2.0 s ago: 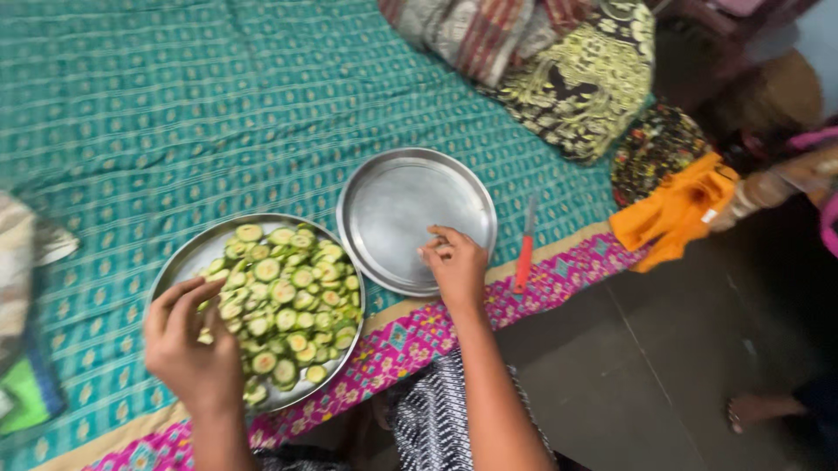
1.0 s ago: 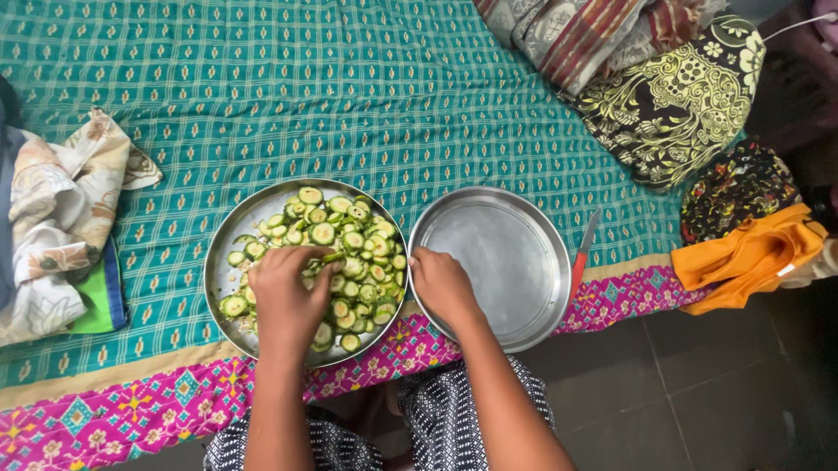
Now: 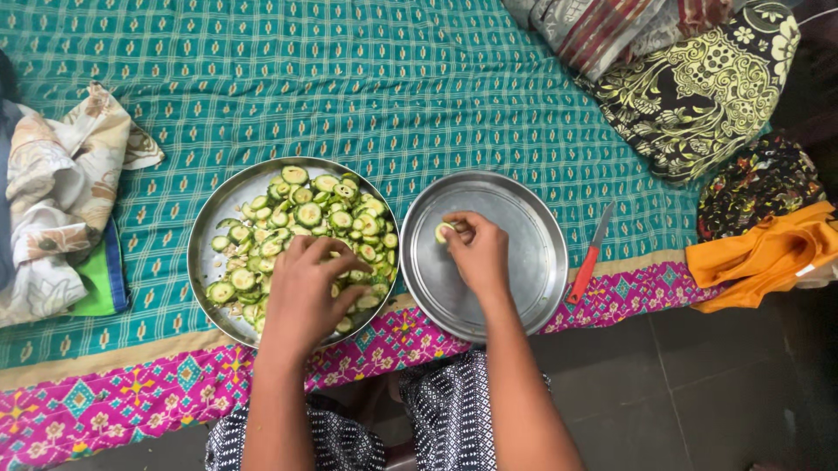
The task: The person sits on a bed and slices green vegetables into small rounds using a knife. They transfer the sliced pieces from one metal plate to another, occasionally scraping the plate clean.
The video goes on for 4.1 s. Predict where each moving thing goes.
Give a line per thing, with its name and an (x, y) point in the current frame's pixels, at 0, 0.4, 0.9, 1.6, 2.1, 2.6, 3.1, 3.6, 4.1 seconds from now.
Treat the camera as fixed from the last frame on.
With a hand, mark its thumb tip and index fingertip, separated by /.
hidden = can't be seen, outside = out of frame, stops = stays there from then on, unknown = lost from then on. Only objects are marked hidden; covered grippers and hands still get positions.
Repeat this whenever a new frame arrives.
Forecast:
red-handled knife: (592, 254) (592, 254) (592, 254) (592, 254) (592, 254) (592, 254) (592, 254) (599, 254) (588, 192)
round green vegetable slice: (444, 233) (445, 247) (449, 253) stops
green slice with orange center: hidden hidden (357, 262) (447, 239) (456, 243) stops
dark-seeded green vegetable piece: hidden hidden hidden hidden hidden (394, 252) (390, 257) (343, 242) (321, 243)
left hand: (363, 290)/(361, 272) (357, 312)/(359, 297) (343, 275)/(343, 248) (340, 256)/(341, 246) (337, 248)/(340, 236) (379, 256)/(379, 244) (375, 261)/(380, 244) (347, 248)/(343, 238) (327, 253)/(320, 236)
right hand: (444, 230)/(444, 218) (449, 245)/(446, 234) (362, 265)/(366, 248) (452, 240)/(453, 230) (458, 242)/(457, 231) (406, 237)/(389, 238) (395, 268)/(390, 242) (598, 255)/(619, 247) (574, 221)/(590, 203)

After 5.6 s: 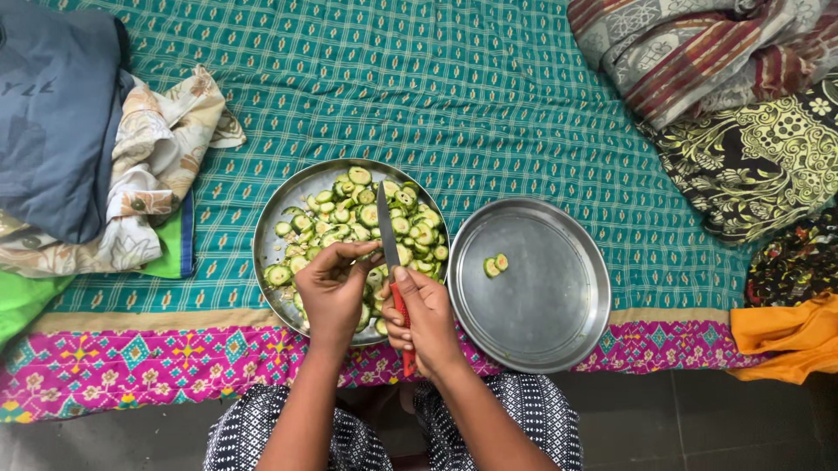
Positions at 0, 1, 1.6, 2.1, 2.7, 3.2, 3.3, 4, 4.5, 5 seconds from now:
red-handled knife: (395, 276) (398, 266) (398, 269) (405, 262) (383, 269) (401, 263) (398, 262) stops
left hand: (370, 258)/(369, 249) (376, 261)/(378, 251) (377, 261)/(381, 252) (380, 261)/(384, 250) (380, 263)/(388, 244) (384, 249)/(384, 235) (378, 249)/(381, 236) (376, 257)/(380, 241) stops
right hand: (402, 271)/(388, 296) (403, 267)/(393, 291) (406, 268)/(395, 294) (413, 262)/(400, 285) (390, 271)/(388, 292) (409, 260)/(394, 282) (406, 259)/(390, 279) stops

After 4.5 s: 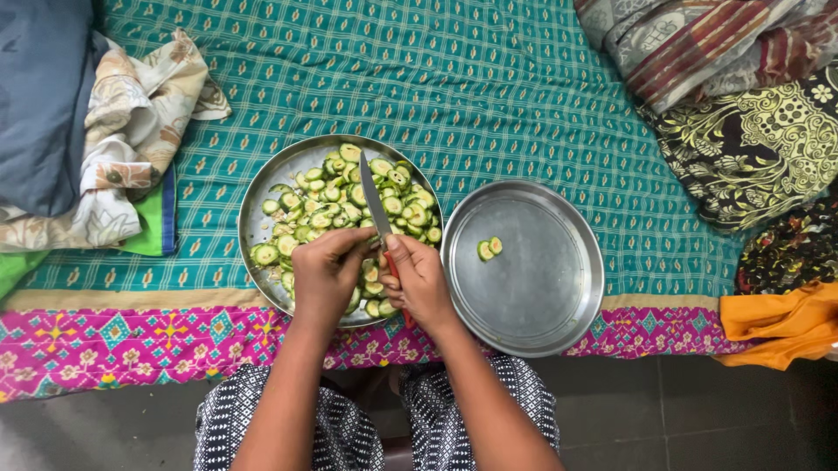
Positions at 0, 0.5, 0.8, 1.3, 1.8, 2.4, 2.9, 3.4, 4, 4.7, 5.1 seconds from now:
red-handled knife: (386, 241) (385, 240) (383, 241) (373, 246) (379, 245) (373, 249) (383, 242) (364, 250) (357, 252) (371, 248) (373, 246)
dark-seeded green vegetable piece: (371, 241) (371, 241) (369, 242) (366, 242) (368, 243) (366, 242) (366, 240) (350, 249) stops
left hand: (364, 244)/(370, 228) (364, 242)/(370, 228) (363, 245)/(368, 230) (364, 245)/(367, 228) (366, 245)/(369, 232) (364, 245)/(374, 228) (360, 244)/(365, 228) (347, 252)/(351, 237) stops
right hand: (392, 240)/(384, 265) (393, 238)/(382, 264) (390, 242)/(382, 265) (383, 248)/(375, 274) (384, 246)/(379, 269) (375, 250)/(371, 272) (388, 242)/(379, 268) (369, 252)/(366, 276) (361, 254)/(362, 275) (380, 246)/(369, 273) (379, 247)/(368, 273)

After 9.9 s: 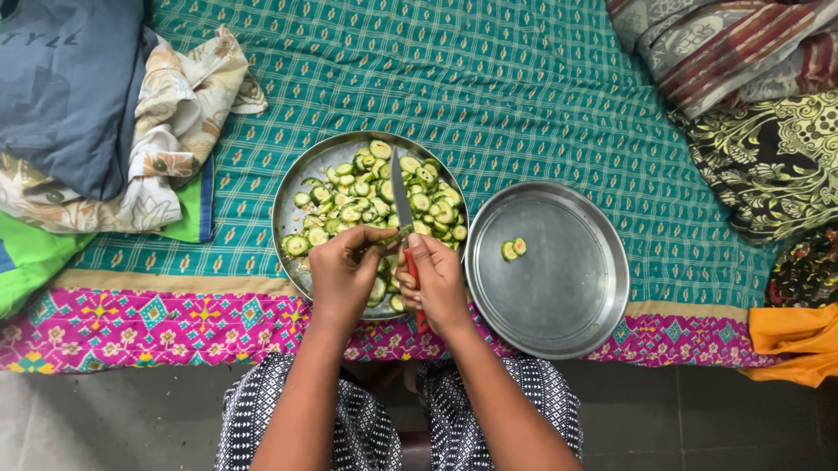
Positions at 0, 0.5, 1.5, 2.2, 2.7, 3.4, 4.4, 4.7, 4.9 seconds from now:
red-handled knife: (407, 237) (400, 241) (404, 240) (407, 239) (405, 240) (407, 243) (403, 246) (403, 245) (391, 251)
right hand: (414, 237)/(402, 262) (408, 242)/(399, 268) (412, 237)/(399, 264) (415, 236)/(402, 260) (413, 238)/(399, 263) (412, 244)/(397, 267) (411, 242)/(401, 268) (407, 248)/(399, 272) (399, 256)/(392, 279)

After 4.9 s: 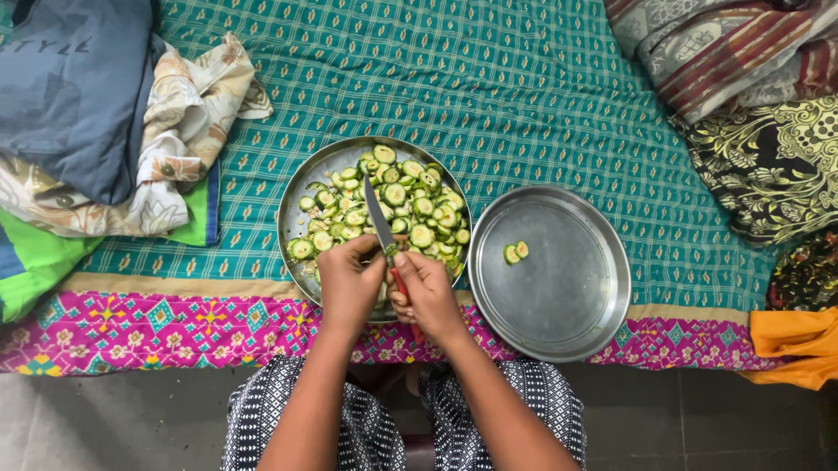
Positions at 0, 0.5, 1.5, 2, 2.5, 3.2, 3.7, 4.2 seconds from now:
red-handled knife: (392, 255) (410, 247) (413, 247) (404, 247) (406, 249) (399, 253) (401, 244) (416, 236)
dark-seeded green vegetable piece: (382, 249) (395, 238) (391, 239) (390, 242) (391, 243) (387, 245) (384, 245) hidden
left hand: (384, 253)/(394, 236) (388, 246)/(391, 231) (390, 244)/(391, 227) (388, 245)/(390, 230) (385, 247)/(387, 232) (383, 247)/(386, 232) (393, 252)/(386, 226) (354, 281)/(381, 233)
right hand: (400, 259)/(393, 283) (418, 245)/(403, 269) (423, 243)/(408, 265) (414, 247)/(401, 271) (414, 245)/(400, 271) (408, 251)/(395, 275) (407, 251)/(394, 262) (412, 250)/(407, 247)

